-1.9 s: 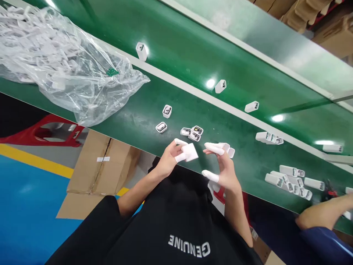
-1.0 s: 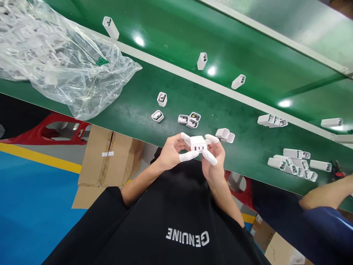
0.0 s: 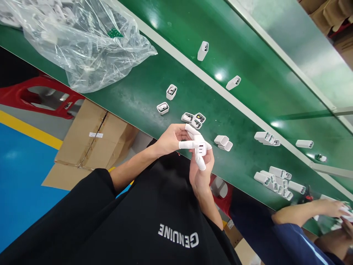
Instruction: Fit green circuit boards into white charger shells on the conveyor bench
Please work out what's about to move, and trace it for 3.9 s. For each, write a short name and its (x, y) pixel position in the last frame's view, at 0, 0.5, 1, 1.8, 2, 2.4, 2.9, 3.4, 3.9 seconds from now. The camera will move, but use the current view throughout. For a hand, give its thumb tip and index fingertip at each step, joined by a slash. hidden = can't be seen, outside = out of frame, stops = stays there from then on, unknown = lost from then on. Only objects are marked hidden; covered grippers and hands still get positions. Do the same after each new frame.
white charger shell: (200, 147) (195, 146) (209, 142) (238, 148) (242, 149) (245, 150) (247, 149) (236, 139) (227, 137)
left hand: (201, 147)/(199, 137) (199, 144)/(198, 138) (198, 153)/(191, 136) (201, 163)/(196, 137) (205, 162)/(192, 141) (205, 160)/(191, 142) (204, 158)/(190, 141) (200, 146)/(200, 130) (201, 149)/(200, 131)
right hand: (198, 150)/(199, 144) (194, 150)/(199, 145) (205, 144)/(204, 136) (209, 152)/(210, 137) (206, 142)/(206, 133) (204, 138)/(204, 134) (205, 139)/(205, 134) (203, 145)/(210, 132) (203, 147)/(204, 134)

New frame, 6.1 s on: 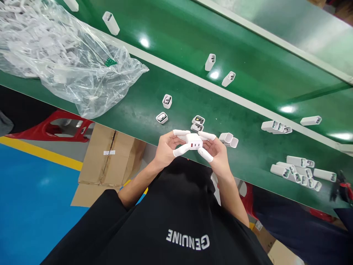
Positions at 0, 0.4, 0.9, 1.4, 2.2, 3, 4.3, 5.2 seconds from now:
white charger shell: (194, 141) (195, 144) (197, 137) (196, 136) (241, 80) (214, 74) stops
white charger shell: (197, 127) (197, 127) (197, 127) (197, 127) (197, 127) (199, 134) (172, 181) (187, 157)
left hand: (193, 150)/(188, 133) (194, 152)/(190, 136) (195, 147)/(187, 136) (195, 144)/(185, 137) (197, 133)/(193, 124) (197, 138)/(196, 132) (168, 188)/(167, 169) (183, 161)/(177, 153)
right hand: (194, 151)/(199, 134) (196, 152)/(199, 134) (199, 139)/(199, 129) (198, 134)/(196, 128) (237, 80)/(242, 76) (205, 143)/(209, 131) (175, 185)/(178, 170) (191, 154)/(187, 151)

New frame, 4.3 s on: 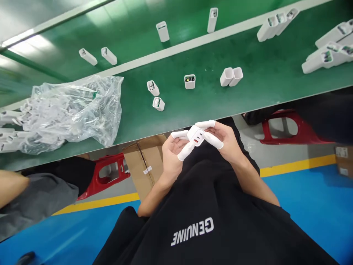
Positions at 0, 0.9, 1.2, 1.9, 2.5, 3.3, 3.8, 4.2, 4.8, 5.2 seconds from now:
white charger shell: (196, 135) (196, 113) (191, 110) (188, 106) (177, 101) stops
white charger shell: (153, 88) (153, 88) (153, 88) (153, 88) (153, 88) (142, 19) (152, 15) (146, 15) (139, 16) (139, 11)
left hand: (196, 143)/(187, 133) (194, 115)/(188, 117) (194, 111)/(188, 104) (185, 115)/(178, 104) (159, 106)/(153, 105) (156, 27)/outside (144, 14)/outside (142, 11)/outside (132, 7)/outside (133, 8)/outside
right hand: (200, 136)/(197, 126) (198, 104)/(195, 109) (191, 103)/(193, 103) (189, 108)/(188, 96) (163, 86)/(149, 67) outside/(130, 22) outside/(141, 32) outside/(136, 8) (123, 12)/outside (141, 13)/outside

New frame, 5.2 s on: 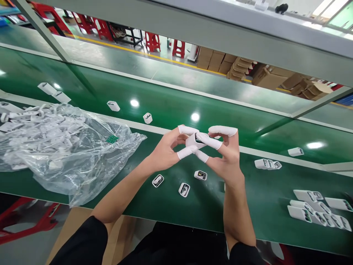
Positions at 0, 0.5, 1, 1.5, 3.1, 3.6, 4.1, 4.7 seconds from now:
white charger shell: (195, 141) (198, 141) (198, 146) (191, 141) (174, 147) stops
white charger shell: (158, 181) (158, 181) (158, 181) (158, 181) (158, 181) (153, 175) (214, 249) (225, 226)
green circuit board: hidden hidden hidden hidden hidden (152, 175) (217, 251) (231, 228)
left hand: (196, 151)/(198, 133) (196, 156)/(197, 131) (197, 153)/(190, 143) (186, 133)/(184, 124) unknown
right hand: (198, 148)/(200, 134) (197, 155)/(203, 133) (203, 149)/(197, 141) (191, 149)/(195, 141) unknown

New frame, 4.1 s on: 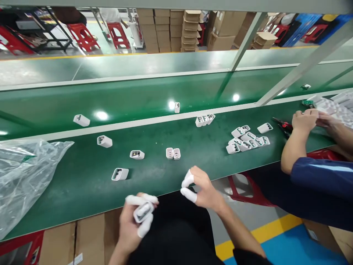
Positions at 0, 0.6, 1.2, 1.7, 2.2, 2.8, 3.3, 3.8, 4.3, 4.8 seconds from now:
white charger shell: (143, 212) (165, 189) (170, 189) (161, 169) (146, 132) (132, 122) (132, 125) (134, 125) (135, 115) (140, 111)
green circuit board: (143, 212) (168, 187) (175, 184) hidden hidden (142, 120) (138, 122) (137, 122) (136, 101) hidden
left hand: (150, 206)/(141, 205) (173, 191)/(170, 186) (178, 191)/(177, 180) unknown
right hand: (180, 187)/(185, 190) (169, 190)/(175, 187) (179, 184)/(183, 187) unknown

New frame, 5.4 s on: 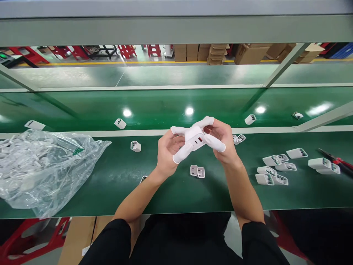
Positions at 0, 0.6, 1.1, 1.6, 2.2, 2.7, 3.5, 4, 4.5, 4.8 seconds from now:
white charger shell: (195, 138) (198, 141) (199, 141) (200, 140) (198, 144) (201, 143) (285, 199) (277, 193) hidden hidden
green circuit board: (297, 116) (297, 116) (297, 116) (297, 116) (297, 116) (297, 116) (297, 116) (297, 116) (231, 119) (219, 121)
left hand: (195, 148)/(189, 134) (199, 152)/(190, 143) (203, 153)/(194, 140) (204, 153)/(195, 138) (203, 157)/(193, 141) (205, 159)/(195, 140) outside/(253, 237) (231, 212)/(228, 204) (190, 142)/(186, 138) (173, 166)/(171, 161)
right hand: (196, 137)/(196, 132) (201, 138)/(197, 136) (202, 135)/(195, 134) (202, 133)/(196, 134) (201, 141)/(194, 137) (201, 142)/(200, 140) (275, 195)/(286, 193) (255, 184)/(267, 181) (228, 119)/(232, 115) (223, 122)/(225, 117)

